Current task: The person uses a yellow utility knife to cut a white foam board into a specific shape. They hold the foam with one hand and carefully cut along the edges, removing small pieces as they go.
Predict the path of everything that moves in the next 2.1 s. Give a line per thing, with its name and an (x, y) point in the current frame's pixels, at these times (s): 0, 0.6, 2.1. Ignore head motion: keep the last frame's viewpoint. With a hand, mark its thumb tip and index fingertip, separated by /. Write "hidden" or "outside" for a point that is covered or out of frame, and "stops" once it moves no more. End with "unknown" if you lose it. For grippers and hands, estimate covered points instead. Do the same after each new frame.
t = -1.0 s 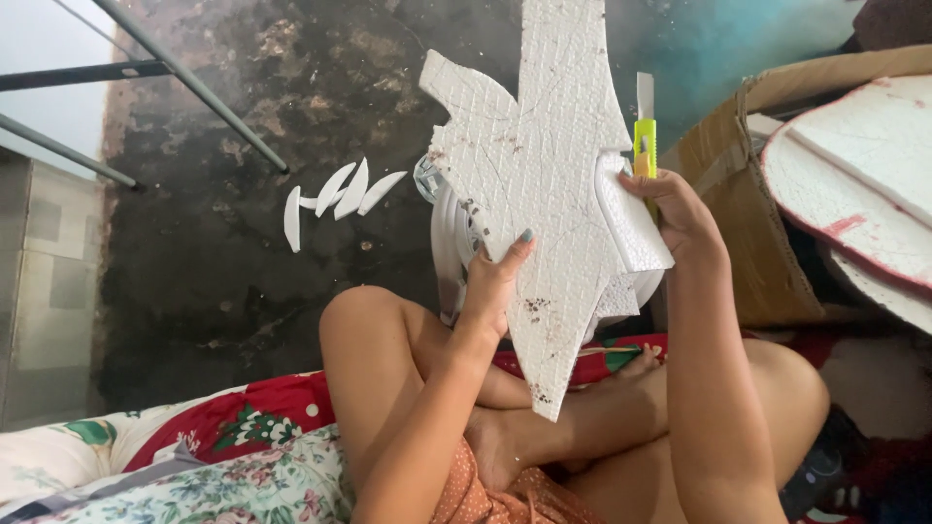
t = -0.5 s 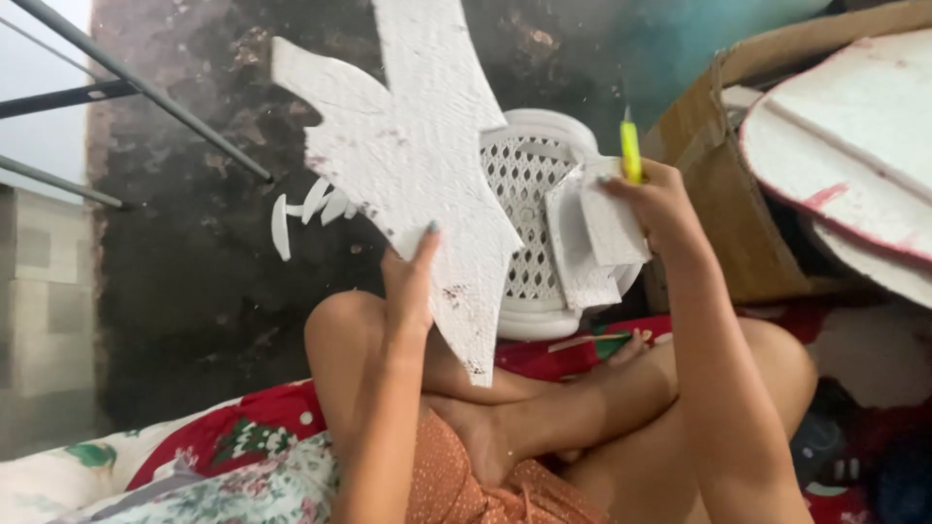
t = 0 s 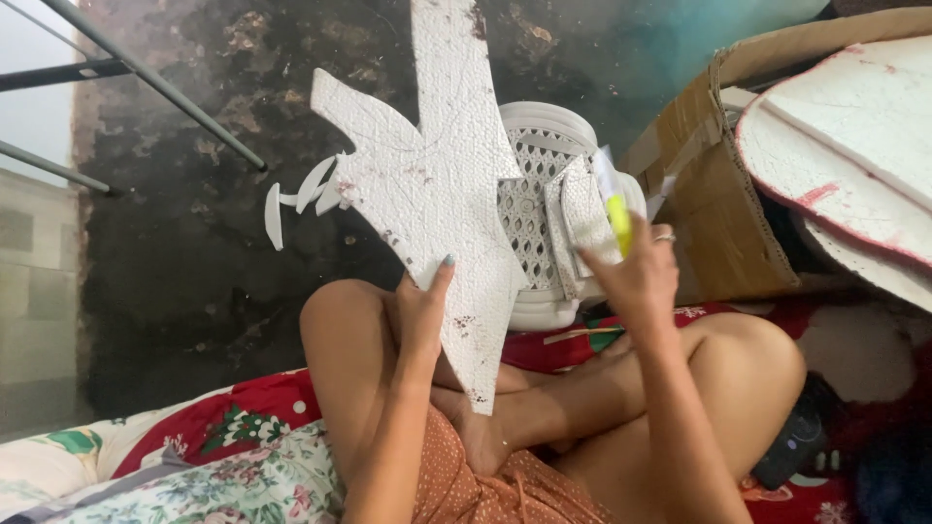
large white foam board: (444, 196) (436, 233) (423, 217)
yellow utility knife: (617, 215) (617, 171) (607, 218)
small white foam cutout: (590, 208) (616, 142) (570, 165)
flat white foam piece: (565, 233) (598, 163) (556, 184)
left hand: (457, 254)/(437, 252) (450, 283)/(437, 281) (438, 268)/(424, 267)
right hand: (576, 252)/(627, 216) (596, 209)/(652, 155) (593, 242)/(617, 203)

